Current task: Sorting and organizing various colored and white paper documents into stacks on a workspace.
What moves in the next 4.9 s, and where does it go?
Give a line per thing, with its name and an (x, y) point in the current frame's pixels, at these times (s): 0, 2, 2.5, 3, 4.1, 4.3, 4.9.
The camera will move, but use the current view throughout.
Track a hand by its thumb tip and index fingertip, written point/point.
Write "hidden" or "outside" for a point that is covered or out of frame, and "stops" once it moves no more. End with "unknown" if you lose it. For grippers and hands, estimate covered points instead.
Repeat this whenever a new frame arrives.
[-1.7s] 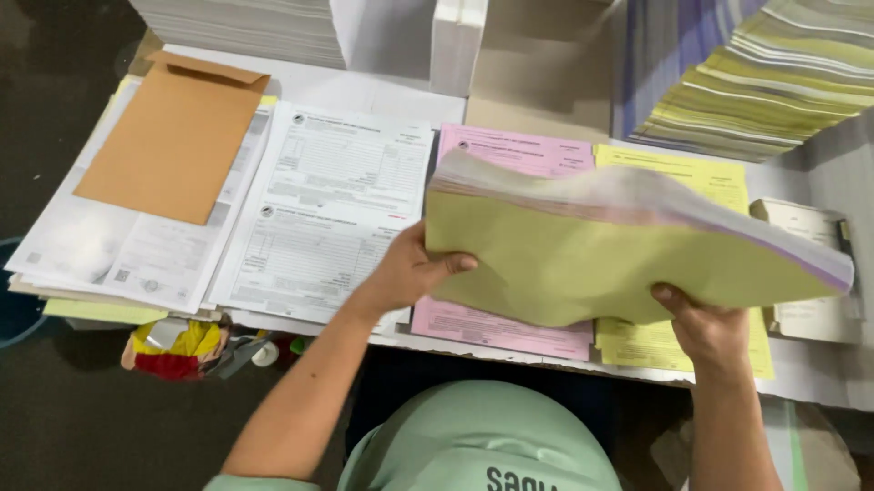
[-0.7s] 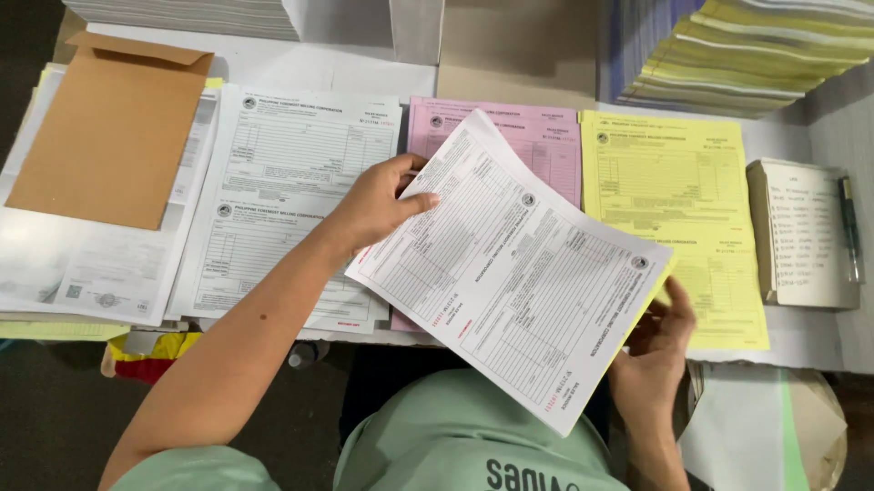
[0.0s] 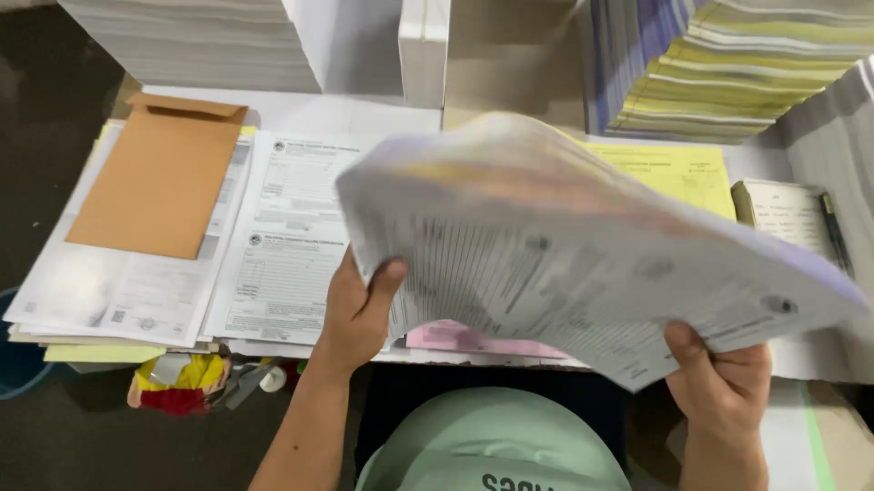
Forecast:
bundle of white, pink and yellow invoice forms: (574, 259) hidden hidden (480, 271) (441, 269) stops
white four-panel photocopy sheet: hidden hidden hidden hidden (518, 281) (527, 297) (513, 285)
white four-panel photocopy sheet: (123, 280) hidden (94, 309) hidden (256, 248) (136, 251) (140, 241)

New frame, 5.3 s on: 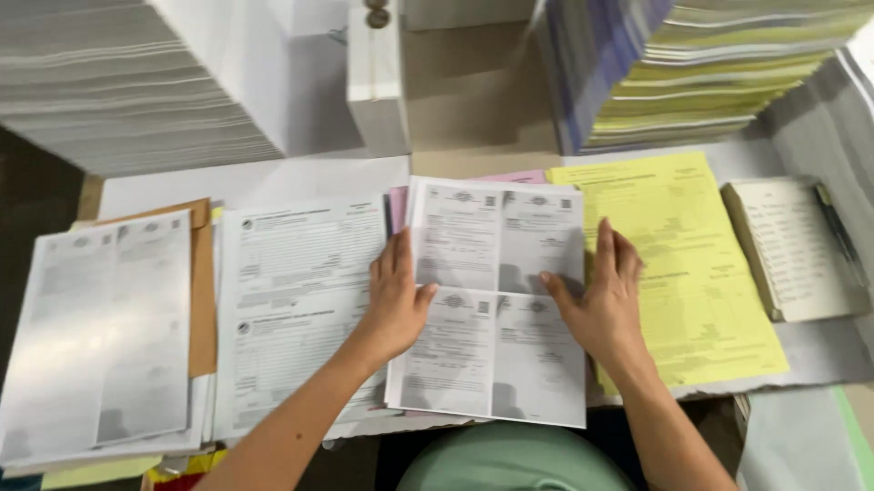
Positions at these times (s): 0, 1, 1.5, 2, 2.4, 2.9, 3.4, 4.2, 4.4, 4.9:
bundle of white, pink and yellow invoice forms: (492, 303) (488, 301) (470, 307) (471, 283) (479, 313) (480, 323) (457, 336) (472, 300) (468, 300) (499, 282)
white four-panel photocopy sheet: (496, 293) (490, 291) (482, 364) (482, 280) (495, 366) (476, 375) (440, 399) (486, 339) (487, 358) (514, 290)
left hand: (439, 287)/(408, 232) (431, 283)/(391, 226) (410, 287)/(402, 229) (419, 273)/(381, 214) (408, 315)/(382, 280) (421, 334)/(344, 279) (415, 324)/(347, 272) (376, 225)/(371, 206) (402, 239)/(370, 201) (425, 257)/(397, 231)
right hand: (549, 278)/(614, 224) (526, 218)/(542, 190) (488, 328)/(512, 232) (526, 242)/(547, 205) (572, 357)/(571, 324) (578, 372)/(608, 352) (542, 413)/(559, 397) (536, 273)/(523, 257) (539, 291)/(519, 274) (578, 250)/(605, 218)

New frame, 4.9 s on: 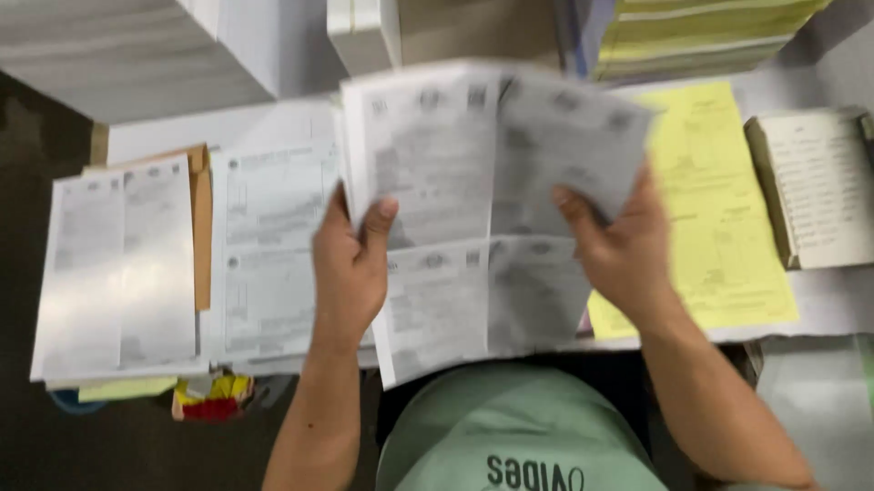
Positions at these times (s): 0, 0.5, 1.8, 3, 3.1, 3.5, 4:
bundle of white, pink and yellow invoice forms: (492, 232) (521, 237) (482, 251) (474, 243) (479, 247) (453, 238) (476, 228)
white four-panel photocopy sheet: (492, 235) (521, 245) (471, 264) (474, 240) (480, 245) (453, 232) (439, 207)
left hand: (391, 199)/(373, 176) (420, 283)/(415, 263) (404, 276)/(396, 262) (433, 265)/(391, 234) (452, 260)/(414, 212) (530, 237)/(484, 214) (502, 230)/(503, 230)
right hand: (562, 191)/(595, 155) (572, 260)/(600, 229) (486, 325)/(512, 271) (522, 254)/(522, 240) (523, 260)/(523, 245) (493, 298)/(522, 239) (607, 190)/(554, 208)

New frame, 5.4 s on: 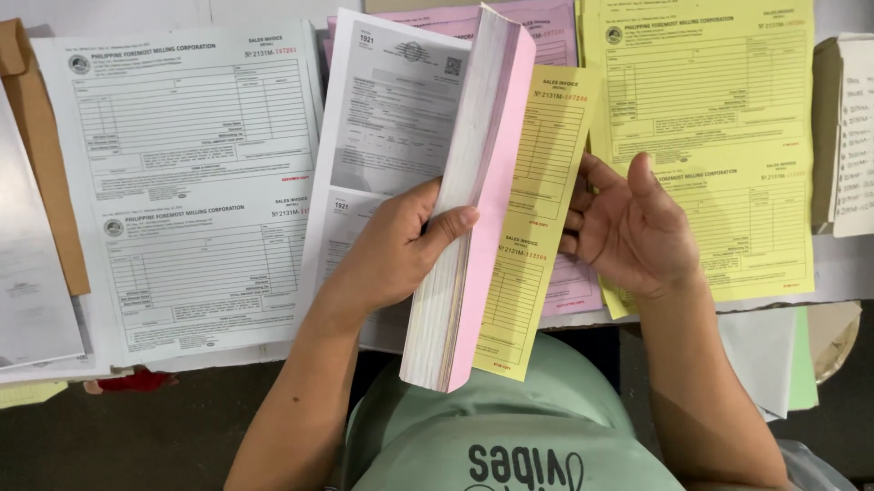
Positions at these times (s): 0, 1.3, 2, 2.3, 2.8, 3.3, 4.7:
left hand: (477, 210)/(485, 193) (474, 216)/(482, 200) (478, 215)/(480, 193) (474, 212)/(481, 189) (469, 210)/(477, 182) (467, 207)/(472, 172) (467, 206)/(481, 190)
right hand: (653, 154)/(551, 155) (648, 165)/(557, 160) (650, 166)/(560, 162) (649, 167)/(558, 163) (649, 170)/(562, 167) (654, 172)/(570, 171) (651, 170)/(568, 173)

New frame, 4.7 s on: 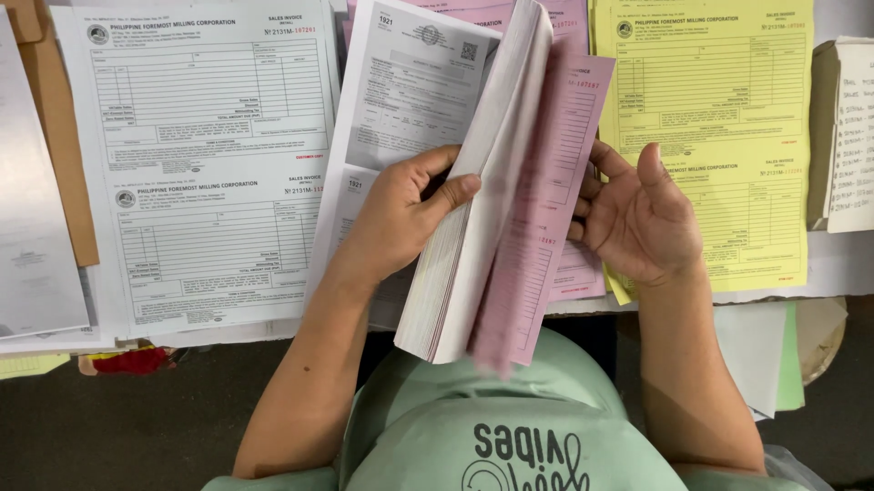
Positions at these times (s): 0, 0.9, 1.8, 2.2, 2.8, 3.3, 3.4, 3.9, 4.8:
left hand: (480, 179)/(492, 165) (471, 176)/(491, 163) (464, 171)/(486, 162) (462, 168)/(486, 162) (470, 177)/(484, 161) (464, 171)/(483, 157) (464, 172)/(482, 157) (460, 170)/(480, 155) (473, 185)/(484, 160)

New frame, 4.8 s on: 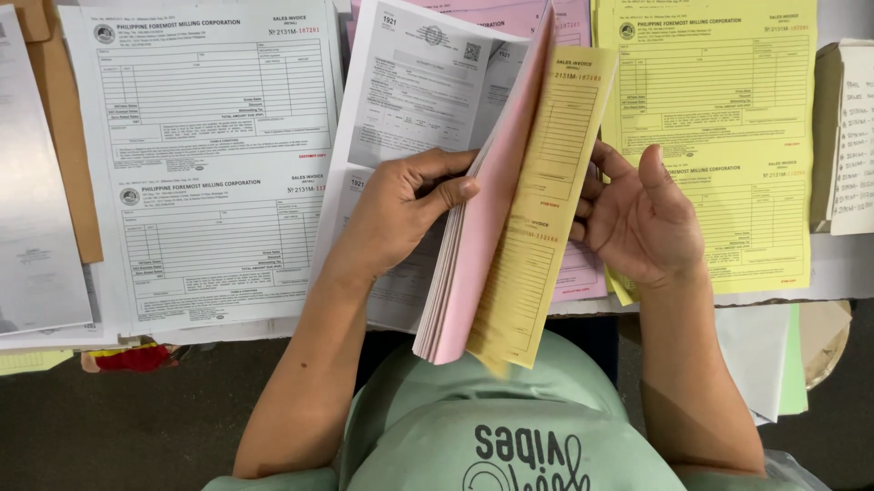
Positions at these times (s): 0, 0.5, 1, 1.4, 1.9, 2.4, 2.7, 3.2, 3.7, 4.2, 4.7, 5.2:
bundle of white, pink and yellow invoice forms: (470, 184) (469, 184) (469, 184) (470, 184) (469, 185) (462, 187) (490, 216) (713, 209) (660, 103) outside hidden hidden
white four-panel photocopy sheet: (421, 139) (422, 139) (422, 136) (424, 136) (430, 137) (462, 182) (490, 216) (664, 233) (643, 119) outside hidden hidden
left hand: (478, 184)/(490, 160) (483, 190)/(489, 157) (484, 191)/(490, 158) (487, 195)/(491, 160) (487, 193)/(493, 164) (531, 253)/(535, 165) (402, 154)/(285, 74) (367, 255)/(346, 182) (428, 222)/(408, 178) (813, 63)/outside unknown
right hand: (662, 149)/(583, 153) (661, 147)/(574, 145) (661, 148)/(576, 147) (663, 149)/(579, 150) (663, 148)/(572, 142) (607, 161)/(568, 139) (600, 207)/(610, 151) (820, 260)/outside (603, 184)/(666, 130) outside unknown

